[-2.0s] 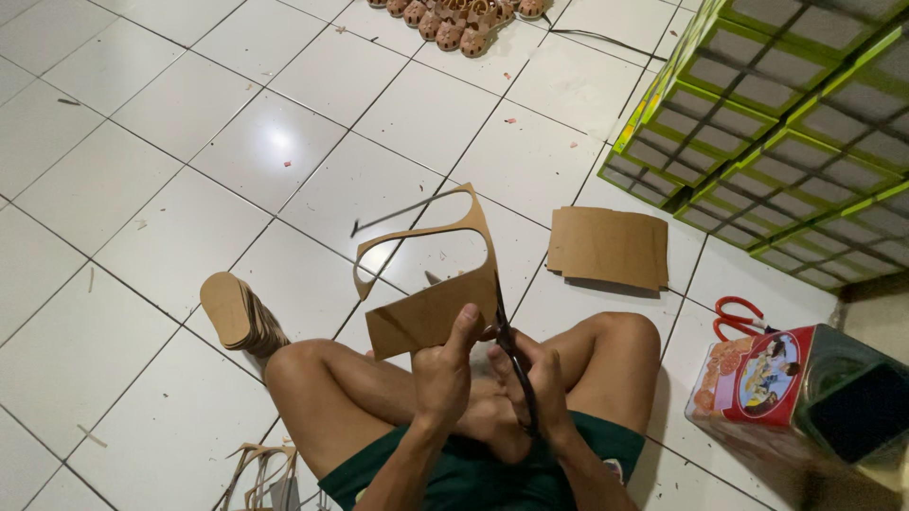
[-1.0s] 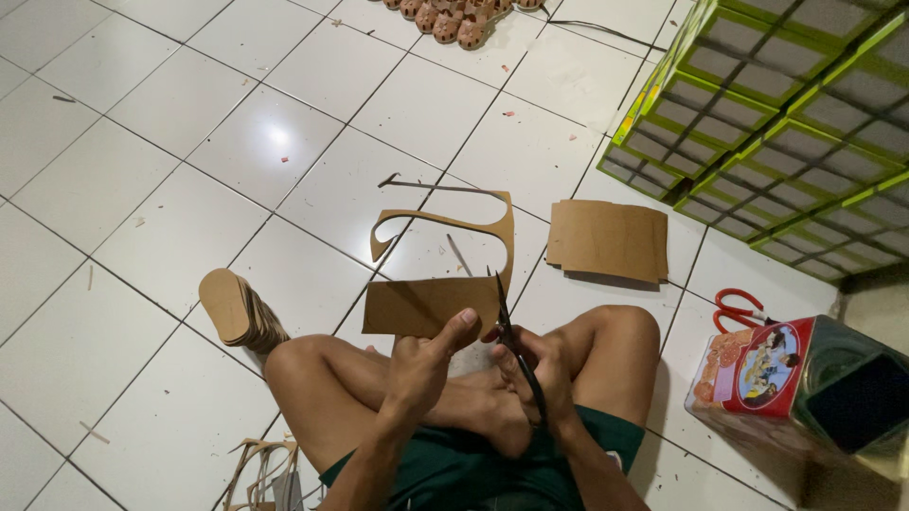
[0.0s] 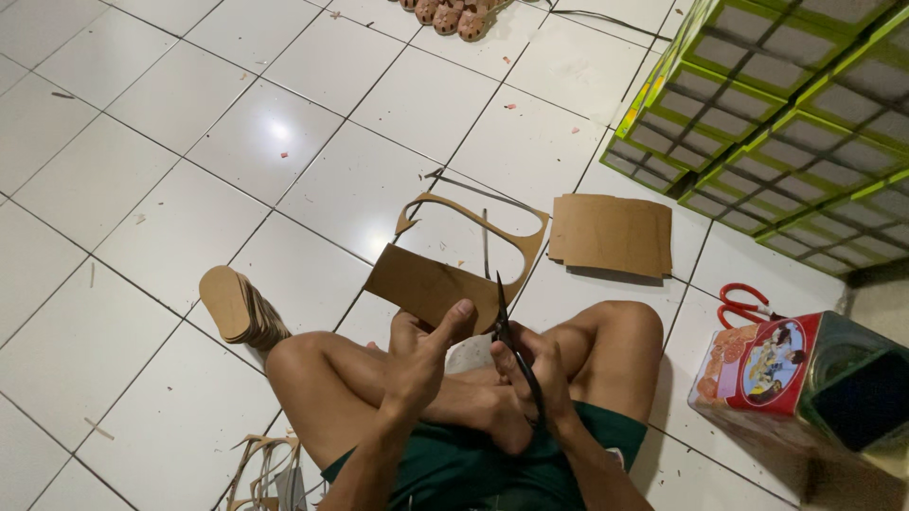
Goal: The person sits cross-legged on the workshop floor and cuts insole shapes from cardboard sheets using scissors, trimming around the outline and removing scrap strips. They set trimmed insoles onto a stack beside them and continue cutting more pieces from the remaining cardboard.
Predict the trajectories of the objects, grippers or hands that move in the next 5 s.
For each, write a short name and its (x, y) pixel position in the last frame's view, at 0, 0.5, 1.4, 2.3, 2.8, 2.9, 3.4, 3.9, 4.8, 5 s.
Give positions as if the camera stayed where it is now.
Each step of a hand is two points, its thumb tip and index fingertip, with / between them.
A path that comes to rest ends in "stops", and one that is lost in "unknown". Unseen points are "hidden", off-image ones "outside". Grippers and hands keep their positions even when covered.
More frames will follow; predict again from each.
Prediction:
black scissors: (508, 338) (510, 339) (509, 339) (512, 347) (511, 348) (507, 351) (520, 354) (522, 359) (537, 374) (537, 375)
cardboard insole piece: (430, 290) (432, 283) (446, 276) (451, 278) (454, 277) (454, 280) (474, 292) (476, 298) (489, 324) (489, 326)
left hand: (465, 305)/(471, 310) (466, 303)/(462, 299) (464, 302)/(460, 282) (468, 306)/(463, 276) (458, 294)/(453, 267) (451, 285)/(448, 261) (475, 301)/(472, 276) (476, 307)/(475, 282) stops
right hand: (494, 347)/(495, 350) (495, 348)/(489, 345) (492, 346)/(496, 352) (495, 357)/(495, 354) (496, 360)/(499, 357) (500, 362)/(484, 351) (503, 362)/(497, 349) (507, 365)/(505, 358) (518, 366)/(510, 353) (519, 369)/(512, 365)

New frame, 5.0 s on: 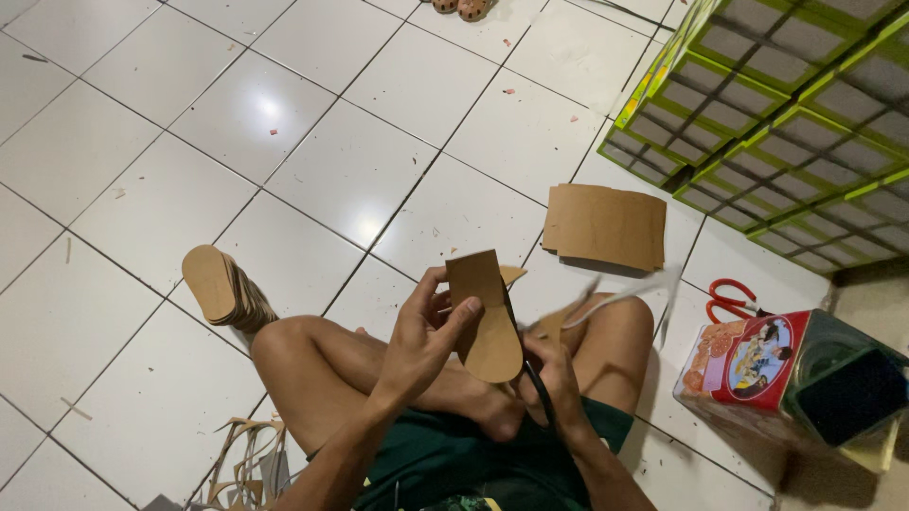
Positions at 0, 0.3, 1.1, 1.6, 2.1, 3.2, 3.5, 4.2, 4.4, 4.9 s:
black scissors: (528, 365) (531, 371) (533, 372) (528, 358) (528, 354) (520, 341) (521, 344) (498, 324) (493, 320) (497, 314)
cardboard insole piece: (483, 315) (484, 316) (494, 339) (494, 347) (495, 357) (473, 356) (465, 353) (437, 307) (436, 312) (435, 317)
left hand: (475, 301)/(471, 273) (476, 302)/(473, 275) (485, 308)/(481, 277) (489, 315)/(488, 281) (495, 324)/(497, 289) (487, 322)/(480, 261) (485, 322)/(485, 263) (465, 289)/(441, 260) (463, 293)/(437, 267) (467, 301)/(442, 269)
right hand: (510, 359)/(503, 354) (512, 361)/(504, 349) (500, 362)/(499, 339) (501, 351)/(498, 325) (503, 350)/(495, 326) (508, 355)/(507, 353) (509, 356)/(503, 349) (484, 331)/(477, 311) (481, 326)/(473, 312) (480, 322)/(473, 304)

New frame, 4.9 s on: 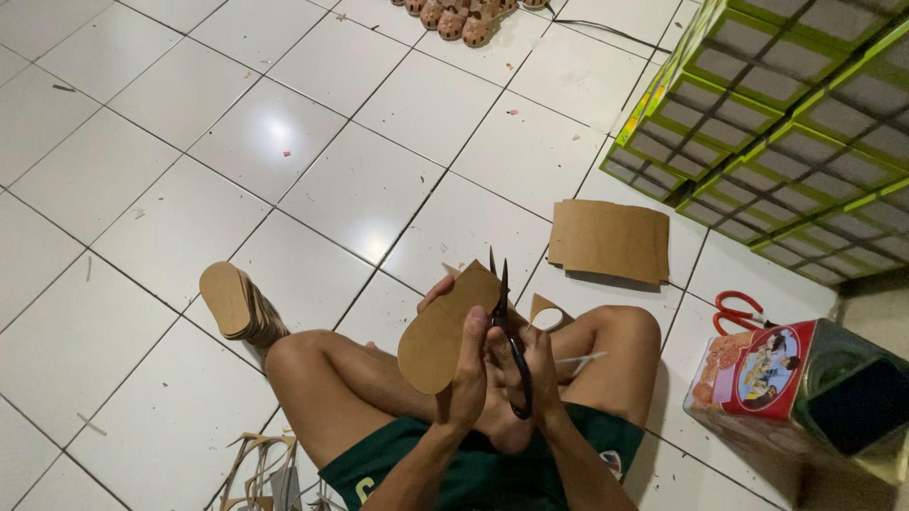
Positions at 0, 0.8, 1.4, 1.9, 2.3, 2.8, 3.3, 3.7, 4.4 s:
cardboard insole piece: (446, 328) (443, 321) (442, 318) (441, 317) (440, 313) (437, 313) (431, 309) (430, 301) (430, 296)
left hand: (477, 311)/(452, 281) (475, 309)/(460, 272) (476, 308)/(483, 285) (475, 313)/(484, 302) (476, 309)/(486, 298) (469, 311)/(483, 309) (466, 310)/(478, 310) (465, 306)/(476, 313) (464, 306)/(470, 303)
right hand: (490, 332)/(482, 316) (499, 339)/(494, 326) (494, 338)/(491, 323) (498, 341)/(494, 333) (500, 343)/(494, 335) (488, 336)/(486, 330) (494, 342)/(489, 338) (495, 343)/(487, 334) (490, 342)/(486, 331)

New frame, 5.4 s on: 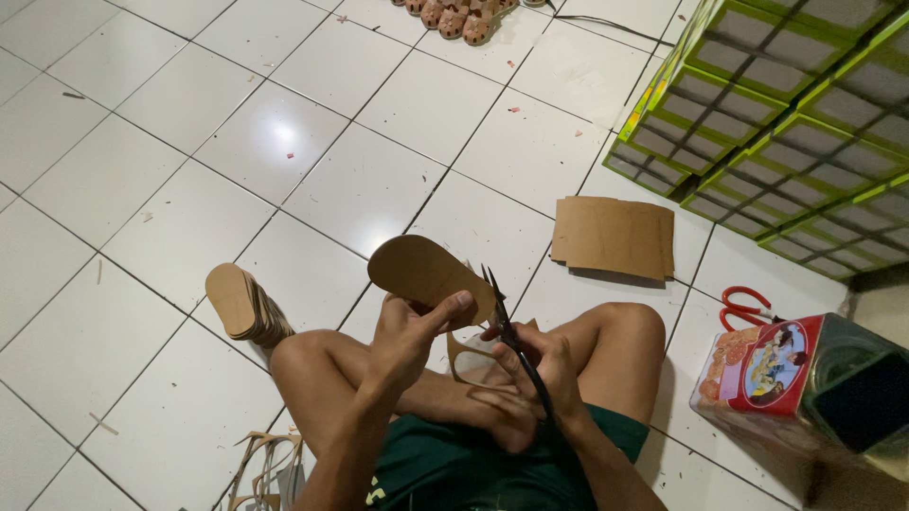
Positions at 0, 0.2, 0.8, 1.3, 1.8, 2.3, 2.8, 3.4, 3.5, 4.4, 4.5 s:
black scissors: (510, 335) (510, 337) (514, 344) (517, 349) (517, 351) (517, 349) (536, 334) (521, 348) (511, 344) (515, 363) (515, 363)
cardboard insole piece: (430, 280) (431, 278) (435, 273) (436, 273) (435, 275) (439, 282) (446, 340) (394, 303) (392, 305) (401, 313) (401, 312)
left hand: (465, 299)/(465, 291) (464, 298)/(462, 292) (468, 300)/(462, 292) (469, 302)/(463, 289) (466, 307)/(459, 290) (467, 309)/(463, 298) (471, 327)/(462, 317) (443, 318)/(445, 308) (439, 321)/(441, 306) (450, 336)/(453, 319) (451, 337)/(454, 321)
right hand: (495, 346)/(491, 341) (495, 346)/(489, 342) (500, 354)/(496, 356) (501, 360)/(498, 364) (501, 362)/(501, 370) (503, 360)/(503, 364) (521, 343)/(508, 341) (491, 356)/(503, 328) (490, 368)/(509, 331) (498, 391)/(513, 351) (499, 392)/(512, 353)

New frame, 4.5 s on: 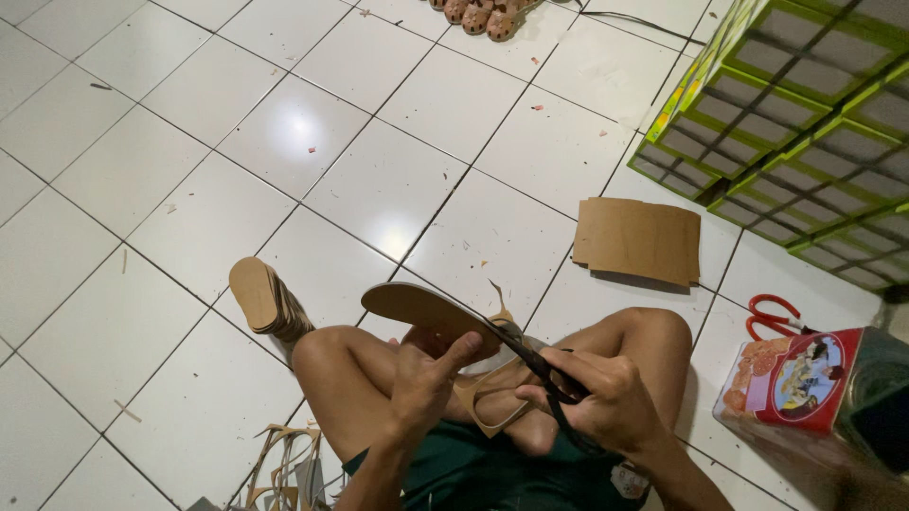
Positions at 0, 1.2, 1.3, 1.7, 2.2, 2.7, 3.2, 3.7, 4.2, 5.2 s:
black scissors: (540, 368) (511, 269) (497, 270) (445, 303) (454, 319) (533, 331) (616, 362) (597, 299) (597, 300) (521, 352)
cardboard insole piece: (430, 314) (454, 269) (436, 271) (266, 282) (251, 294) stops
cardboard sheet with cut-out holes: (496, 386) (496, 386) (496, 386) (496, 386) (496, 386) (496, 386) (490, 350) (530, 292) (537, 257) (443, 268)
left hand: (475, 339)/(476, 322) (453, 332)/(458, 310) (442, 331)/(445, 316) (296, 321)/(304, 324) (281, 328)/(273, 338) (424, 416)/(410, 377) (465, 347)/(462, 319) (499, 319)/(499, 291) (528, 320)/(517, 292) (462, 295)/(451, 266)
right hand: (523, 396)/(537, 357) (484, 277)/(488, 261) (466, 281)/(473, 268) (425, 310)/(431, 303) (436, 329)/(439, 320) (514, 332)/(516, 326) (598, 356)/(595, 349) (563, 301)/(570, 287) (560, 301)/(572, 283) (505, 364)/(503, 326)

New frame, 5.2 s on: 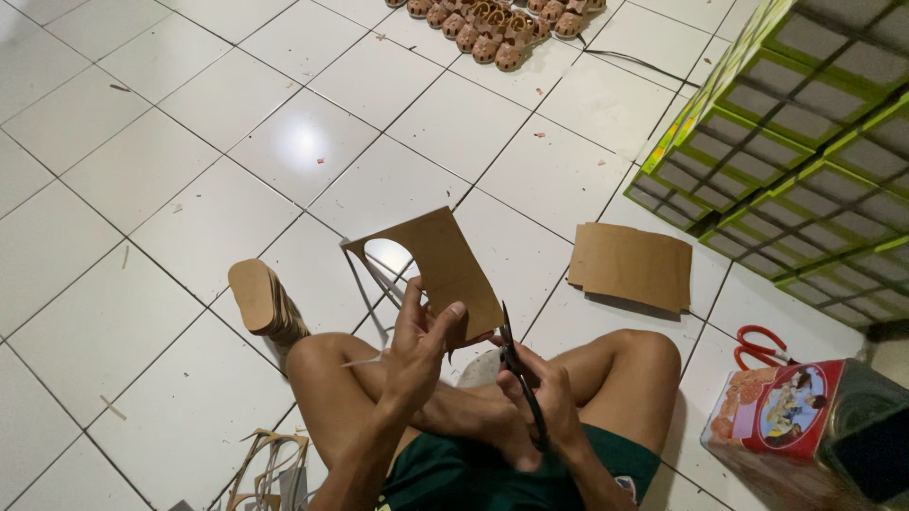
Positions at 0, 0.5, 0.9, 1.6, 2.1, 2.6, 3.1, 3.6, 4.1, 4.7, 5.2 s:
black scissors: (514, 365) (518, 371) (519, 370) (518, 368) (523, 373) (528, 374) (527, 378) (528, 378) (532, 383) (535, 388) (539, 393)
cardboard sheet with cut-out holes: (443, 277) (449, 278) (457, 295) (459, 297) (460, 304) (464, 307) (469, 304) (475, 318) (473, 327) (486, 353) (490, 351)
left hand: (460, 304)/(451, 276) (463, 308)/(448, 276) (472, 321)/(453, 287) (470, 318)/(451, 280) (473, 325)/(454, 287) (480, 329)/(461, 294) (477, 320)/(462, 280) (476, 322)/(464, 287) (483, 329)/(471, 300) (485, 332)/(476, 313) (490, 335)/(482, 313)
right hand: (498, 374)/(498, 339) (499, 377)/(502, 377) (499, 376)/(505, 378) (505, 378)/(505, 373) (500, 377)/(495, 351) (507, 384)/(508, 371) (512, 386)/(509, 367) (506, 385)/(503, 349) (515, 387)/(513, 360) (513, 383)/(507, 345) (513, 384)/(507, 364)

